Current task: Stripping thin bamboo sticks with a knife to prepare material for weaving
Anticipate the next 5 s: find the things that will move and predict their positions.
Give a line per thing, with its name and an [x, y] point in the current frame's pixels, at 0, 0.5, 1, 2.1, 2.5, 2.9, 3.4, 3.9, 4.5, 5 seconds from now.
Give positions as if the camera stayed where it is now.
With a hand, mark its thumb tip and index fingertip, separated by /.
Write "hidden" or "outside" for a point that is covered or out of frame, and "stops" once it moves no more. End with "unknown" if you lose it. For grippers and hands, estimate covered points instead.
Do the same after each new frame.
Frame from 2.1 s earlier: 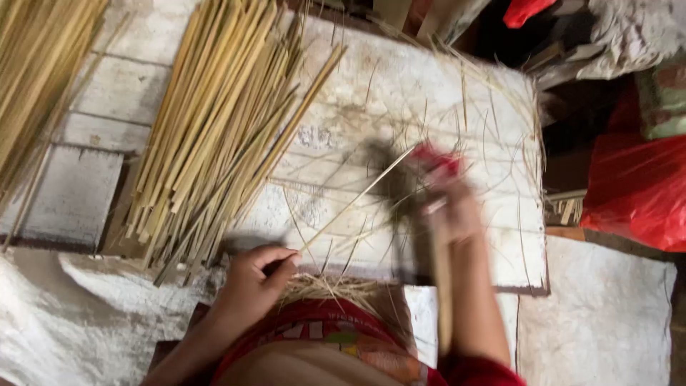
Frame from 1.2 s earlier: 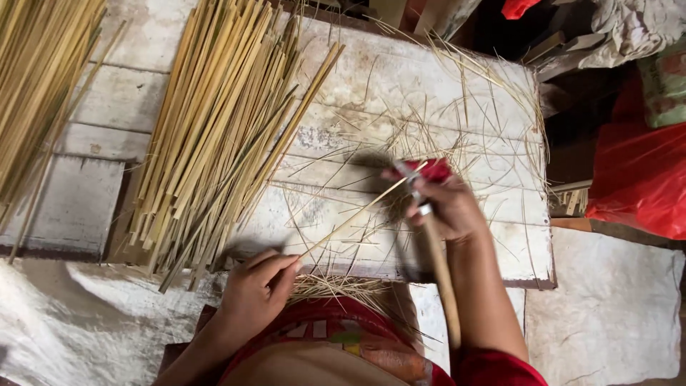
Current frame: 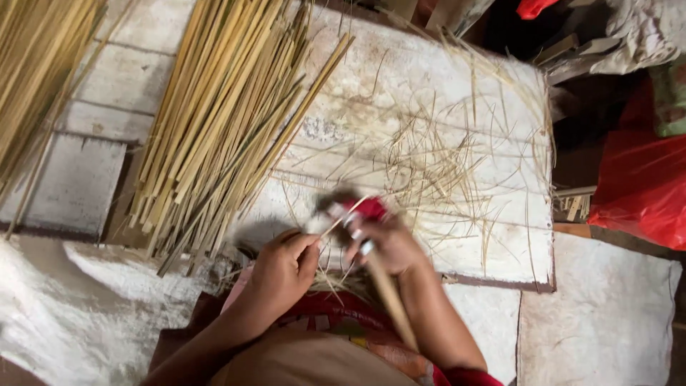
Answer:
knife with long wooden handle: [377, 273] [444, 263] [433, 273] [436, 268] [439, 268] [440, 262] [394, 281] [369, 288] [407, 279] [389, 281]
thin pale bamboo stick: [322, 235] [340, 232] [263, 166] [351, 217] [350, 225] [351, 227] [329, 242] [321, 250] [328, 252] [311, 248]
left hand: [314, 246]/[321, 239] [330, 243]/[342, 245] [282, 171]/[290, 169] [311, 254]/[318, 243] [317, 257]/[318, 263] [316, 259]/[318, 261] [314, 261]/[325, 239] [312, 262]/[323, 243] [300, 272]/[318, 259] [313, 253]/[316, 252]
right hand: [354, 226]/[343, 204] [442, 191]/[433, 172] [455, 191]/[416, 187] [425, 194]/[416, 170] [426, 190]/[429, 182] [432, 188]/[416, 160] [378, 215]/[364, 197] [342, 248]/[325, 231] [385, 222]/[374, 209] [364, 219]/[362, 214]

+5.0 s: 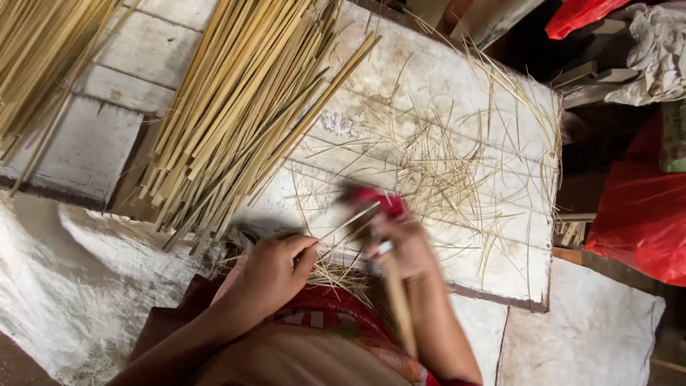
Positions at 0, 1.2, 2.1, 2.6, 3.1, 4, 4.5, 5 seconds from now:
knife with long wooden handle: [393, 281] [462, 257] [387, 274] [422, 265] [387, 198] [280, 124] [364, 197] [419, 270]
thin pale bamboo stick: [318, 241] [363, 211] [359, 201] [340, 216] [198, 165] [64, 70] hidden hidden
left hand: [320, 247]/[323, 246] [285, 258]/[291, 250] [296, 225]/[302, 225] [266, 249]/[266, 245] [136, 219]/[134, 218] [103, 92]/[97, 85] [218, 65]/[226, 74] [258, 166]/[257, 170]
right hand: [374, 218]/[373, 212] [470, 185]/[464, 161] [362, 211]/[355, 204] [411, 202]/[392, 180] [374, 113]/[361, 89] [188, 16]/[184, 11] [334, 113]/[327, 94] [409, 210]/[402, 186]

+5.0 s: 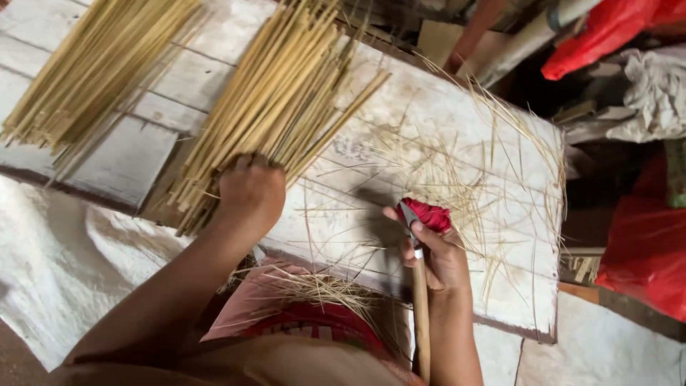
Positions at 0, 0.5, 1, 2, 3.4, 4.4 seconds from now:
knife with long wooden handle: [420, 287] [413, 292] [424, 293] [464, 285] [503, 284] [469, 282]
greenish bamboo stick: [268, 172] [298, 163] [409, 214] [406, 226] [398, 234] [397, 233]
left hand: [273, 183]/[272, 186] [270, 186]/[270, 175] [333, 260]/[331, 234] [326, 268]/[330, 269] [315, 278]/[322, 279] [321, 273]/[332, 263]
right hand: [412, 229]/[405, 206] [402, 234]/[395, 214] [416, 221]/[411, 206] [460, 209]/[449, 196] [523, 203]/[513, 182] [467, 211]/[455, 201]

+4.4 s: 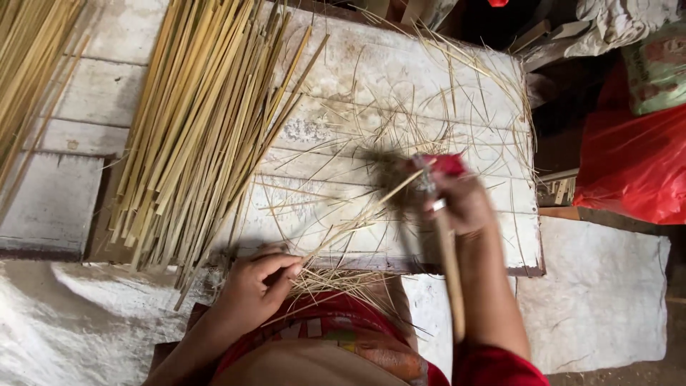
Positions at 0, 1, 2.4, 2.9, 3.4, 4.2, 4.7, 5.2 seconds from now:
knife with long wooden handle: [447, 247] [432, 261] [373, 279] [387, 273] [417, 269] [405, 270] [402, 277] [439, 261]
greenish bamboo stick: [359, 219] [360, 216] [302, 254] [303, 262] [307, 199] [302, 211] [328, 229] [329, 230]
left hand: [295, 273]/[306, 260] [289, 268]/[297, 258] [306, 256]/[310, 253] [311, 260]/[317, 259] [311, 193]/[329, 203] [281, 219]/[288, 212] [305, 250]/[308, 245] [298, 259]/[300, 253]
right hand: [432, 174]/[418, 166] [408, 192]/[399, 188] [344, 223]/[337, 217] [366, 214]/[355, 199] [408, 201]/[395, 178] [398, 198]/[373, 187] [383, 208]/[362, 200] [430, 183]/[423, 171]

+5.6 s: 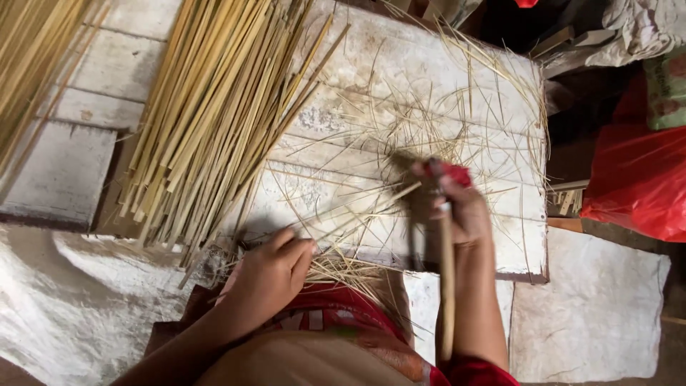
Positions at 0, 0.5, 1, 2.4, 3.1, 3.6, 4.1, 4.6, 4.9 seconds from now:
knife with long wooden handle: [446, 257] [440, 261] [401, 273] [359, 280] [366, 275] [409, 263] [417, 265] [425, 278] [425, 268]
greenish bamboo stick: [345, 225] [341, 228] [318, 239] [295, 257] [298, 251] [265, 271] [273, 261] [269, 162] [354, 224]
left hand: [311, 250]/[307, 252] [312, 254]/[304, 265] [310, 253]/[316, 233] [314, 244]/[321, 238] [315, 246]/[317, 242] [308, 247]/[308, 248] [317, 241]/[316, 244] [289, 162]/[291, 153] [326, 252]/[336, 232]
right hand: [442, 184]/[427, 167] [431, 181]/[426, 158] [382, 195]/[359, 177] [333, 241]/[324, 238] [345, 232]/[339, 227] [395, 191]/[386, 182] [411, 203]/[401, 184] [454, 197]/[401, 182] [421, 197]/[406, 176]

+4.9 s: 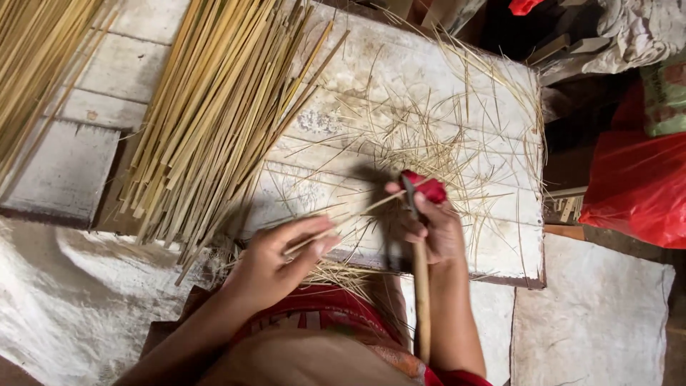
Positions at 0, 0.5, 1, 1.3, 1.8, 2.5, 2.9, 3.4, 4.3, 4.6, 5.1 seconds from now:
knife with long wooden handle: [420, 266] [433, 258] [392, 274] [423, 263] [396, 265] [452, 223] [259, 155] [220, 172] [410, 270] [412, 273] [405, 262]
greenish bamboo stick: [348, 221] [362, 211] [361, 209] [352, 207] [347, 208] [279, 212] [55, 97] hidden hidden hidden hidden
green-edged bamboo stick: hidden hidden hidden hidden hidden hidden hidden hidden [254, 159] [257, 158] [337, 218]
left hand: [321, 248]/[331, 228] [294, 259]/[303, 249] [301, 249]/[308, 248] [294, 247]/[296, 246] [269, 256]/[276, 245] [204, 266]/[209, 251] [49, 161]/[43, 162] [33, 119]/outside [253, 172]/[254, 164] [269, 176]/[273, 172] [317, 237]/[321, 233]
right hand: [416, 196]/[402, 176] [419, 182]/[415, 173] [370, 212]/[362, 197] [418, 182]/[412, 180] [374, 204]/[363, 192] [471, 138]/[454, 118] [148, 55]/[147, 49] [120, 92]/[109, 84] [405, 215]/[393, 203] [405, 219]/[394, 203] [388, 194]/[380, 192]

